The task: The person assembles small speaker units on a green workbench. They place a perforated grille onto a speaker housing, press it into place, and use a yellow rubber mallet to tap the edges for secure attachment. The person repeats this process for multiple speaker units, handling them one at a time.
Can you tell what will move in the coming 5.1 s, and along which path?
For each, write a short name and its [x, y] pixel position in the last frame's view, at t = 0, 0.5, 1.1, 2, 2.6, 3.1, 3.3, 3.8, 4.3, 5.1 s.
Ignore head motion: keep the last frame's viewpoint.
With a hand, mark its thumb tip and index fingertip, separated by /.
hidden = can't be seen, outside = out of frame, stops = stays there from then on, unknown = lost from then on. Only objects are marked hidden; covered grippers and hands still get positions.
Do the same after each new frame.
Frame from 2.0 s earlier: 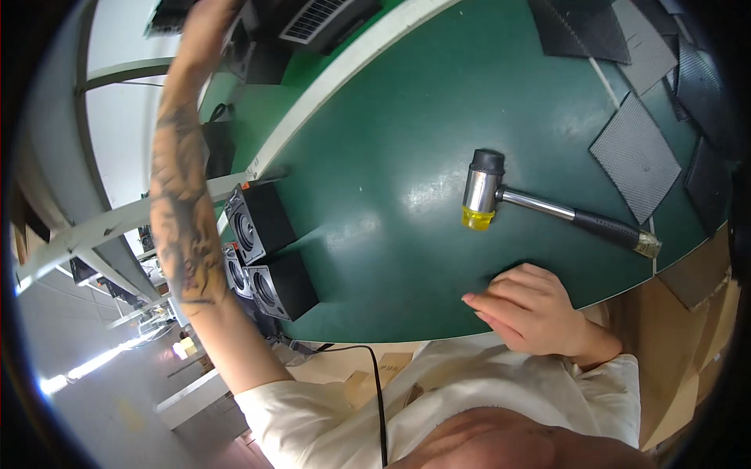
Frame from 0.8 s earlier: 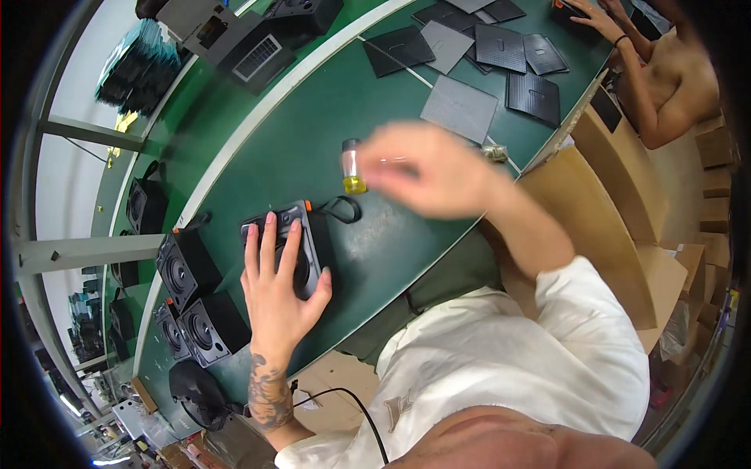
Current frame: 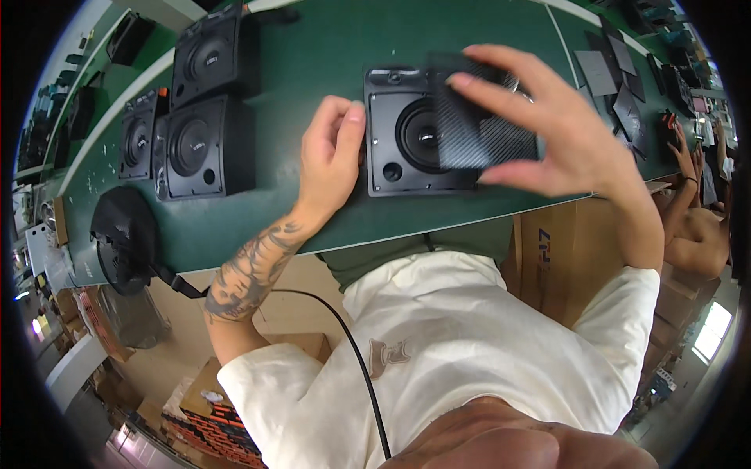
black speaker housing: [417, 131] [422, 126] [423, 132] [422, 131] [431, 110] [416, 112] [413, 105] [445, 97] [449, 105] [426, 116]
black perforated grille: [483, 115] [424, 136] [422, 138] [424, 140] [440, 110] [419, 114] [417, 106] [448, 117] [458, 120] [426, 134]
left hand: [356, 110]/[356, 120] [370, 110]/[371, 144] [376, 115]/[368, 142] [397, 105]/[372, 148] [386, 155]/[381, 167] [385, 79]/[370, 38] [393, 114]/[343, 33] [432, 155]/[371, 47] [444, 115]/[405, 38] [390, 105]/[373, 69]
right hand: [498, 158]/[466, 74] [450, 189]/[408, 120] [443, 194]/[407, 123] [425, 183]/[403, 127] [493, 149]/[504, 91] [456, 158]/[500, 79] [452, 165]/[503, 73] [483, 97]/[505, 49] [476, 104]/[502, 51] [478, 85]/[461, 56]

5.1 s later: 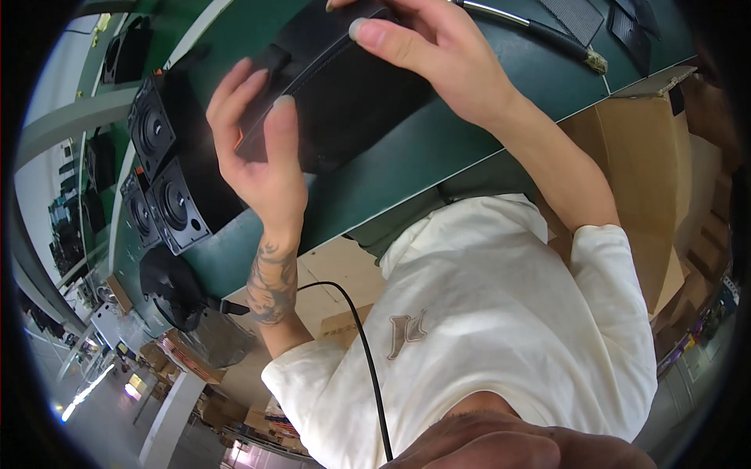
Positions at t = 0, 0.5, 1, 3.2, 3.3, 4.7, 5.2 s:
black speaker housing: [334, 91] [331, 78] [326, 78] [356, 66] [360, 67] [317, 101] outside
black perforated grille: [352, 106] [346, 93] [332, 63] [361, 57] [367, 59] hidden hidden
yellow rubber mallet: [507, 16] [507, 16] [507, 16] [309, 50] [313, 56] outside outside
left hand: [289, 103]/[261, 77] [272, 90]/[252, 65] [256, 63]/[229, 46] [263, 52]/[261, 29] [263, 53]/[261, 31] [194, 55]/outside [276, 50]/[279, 35]
right hand: [362, 30]/[335, 8] [358, 44]/outside outside [332, 51]/[288, 31] [334, 49]/[290, 31] [385, 85]/outside unknown

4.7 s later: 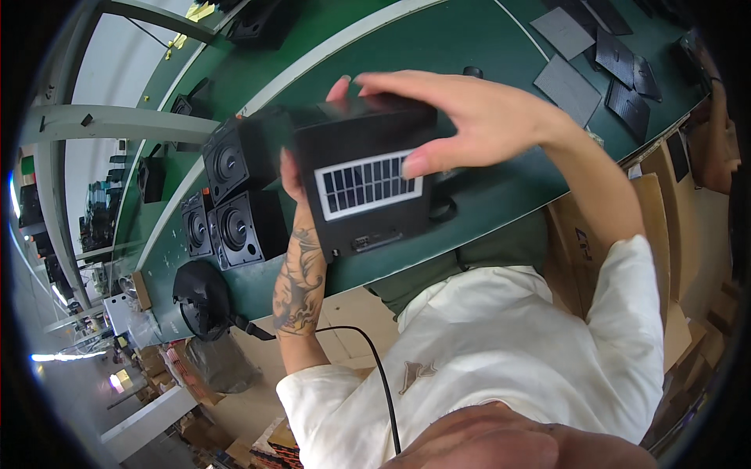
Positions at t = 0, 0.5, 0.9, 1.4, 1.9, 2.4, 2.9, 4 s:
black speaker housing: [366, 176] [352, 24] outside outside outside outside outside hidden
black speaker housing: hidden hidden hidden [277, 42] [365, 173] [374, 173] [392, 174] [384, 172]
black perforated grille: [567, 89] [567, 89] [567, 89] [567, 89] [567, 89] [555, 78] [502, 60] [381, 181]
left hand: [289, 126]/[357, 85] [337, 127]/[340, 115] [369, 136]/[372, 123] [346, 131]/[320, 108] [316, 153]/[318, 130] [327, 158]/[325, 133] [333, 160]/[335, 130] [343, 162]/[338, 122]
right hand: [413, 175]/[361, 82] outside [244, 8]/outside [253, 59]/[240, 17] [416, 144]/[397, 83] [555, 106]/[551, 55] [521, 24]/[502, 13] [419, 210]/[360, 164]

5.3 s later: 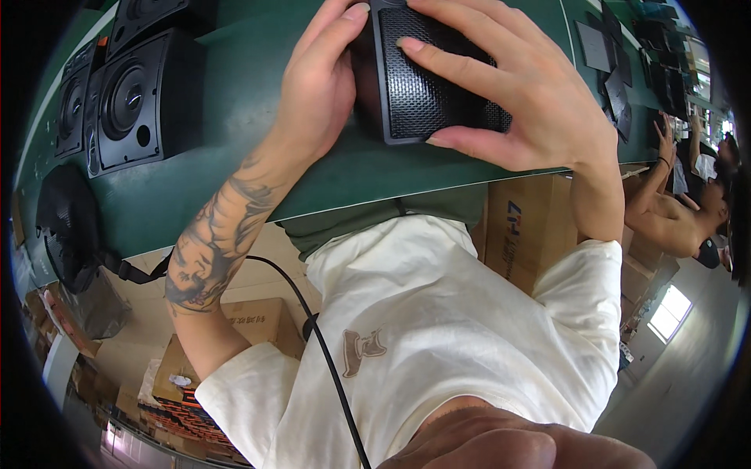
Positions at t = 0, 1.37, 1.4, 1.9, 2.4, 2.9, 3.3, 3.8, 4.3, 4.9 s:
black speaker housing: [434, 68] [400, 25] [400, 24] [385, 29] [421, 22] [447, 19] [397, 63] [414, 67] [415, 71] [424, 65]
black perforated grille: [444, 73] [430, 29] [430, 28] [417, 39] [455, 46] [481, 47] [431, 58] [447, 67] stops
left hand: [359, 3]/outside [364, 10]/outside [368, 10]/outside [352, 7]/outside [385, 53]/outside [411, 21]/outside [369, 2]/outside [404, 7]/outside [397, 2]/outside [427, 112]/[337, 13]
right hand: [444, 128]/[418, 41] [459, 76]/[505, 1] [456, 79]/[493, 10] [433, 83]/[484, 12] [474, 82]/outside [469, 72]/[504, 9] [474, 62]/[448, 34] [475, 72]/[451, 44] [476, 79]/[458, 40] [484, 106]/[487, 60]

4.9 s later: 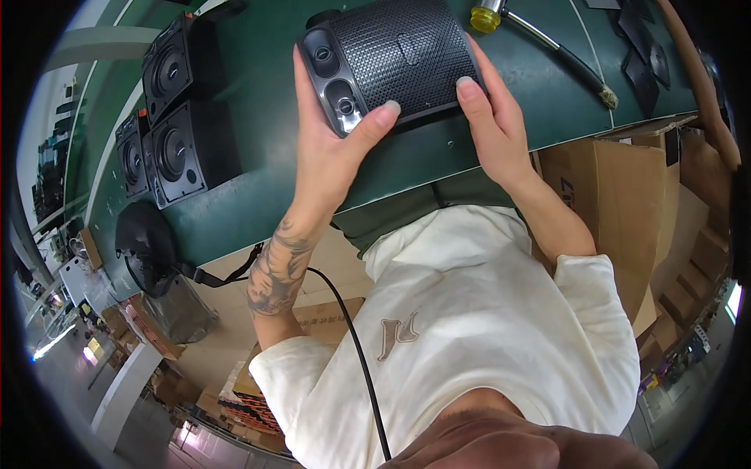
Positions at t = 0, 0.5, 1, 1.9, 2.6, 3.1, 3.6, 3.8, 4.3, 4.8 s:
yellow rubber mallet: [535, 33] [535, 33] [535, 33] [535, 33] [535, 33] [516, 5] outside outside [474, 32] [403, 8]
black speaker housing: [390, 64] [385, 46] [388, 32] [382, 33] [371, 35] [353, 47] [358, 44] [365, 41] [362, 50] [370, 48]
black perforated grille: [405, 56] [405, 59] [409, 60] [401, 49] [386, 63] [365, 39] [366, 33] [372, 32] [372, 38] [384, 38]
left hand: [396, 108]/[308, 46] [397, 109]/[270, 40] [381, 64]/[270, 10] [356, 50]/outside [341, 53]/[272, 2] [290, 17]/[283, 11] [297, 14]/outside [297, 12]/[306, 1] [306, 9]/outside [307, 3]/outside
right hand: [462, 83]/[460, 36] [446, 94]/[466, 15] [440, 29]/outside [426, 34]/outside [417, 38]/outside outside outside outside [498, 43]/[456, 9] [438, 29]/outside

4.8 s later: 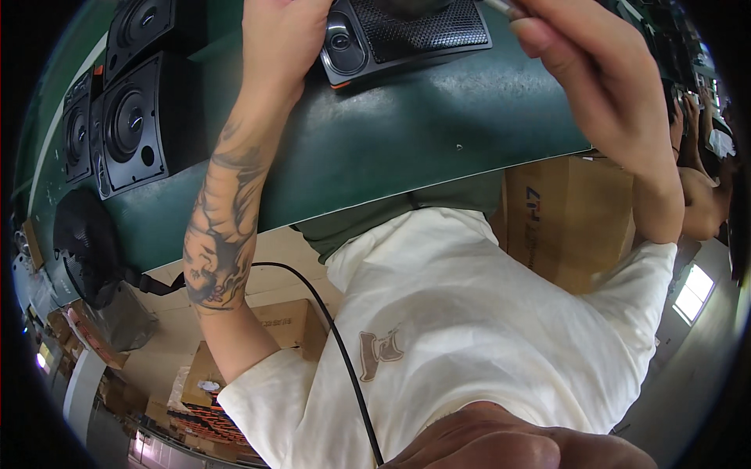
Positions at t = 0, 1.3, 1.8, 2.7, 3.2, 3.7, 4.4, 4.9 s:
yellow rubber mallet: [499, 6] [577, 45] [569, 72] stops
black speaker housing: [399, 33] [383, 16] outside hidden hidden hidden hidden hidden
black perforated grille: [417, 26] [394, 11] hidden hidden hidden hidden hidden hidden
black speaker housing: hidden hidden hidden outside outside hidden [351, 61] [379, 80]
left hand: outside outside [414, 48]/outside unknown
right hand: [517, 39]/outside [567, 57]/[566, 30] [538, 101]/[539, 82] [531, 125]/[534, 106] [540, 137]/[542, 113] [545, 108]/[542, 90] [438, 48]/[435, 12] [583, 32]/outside

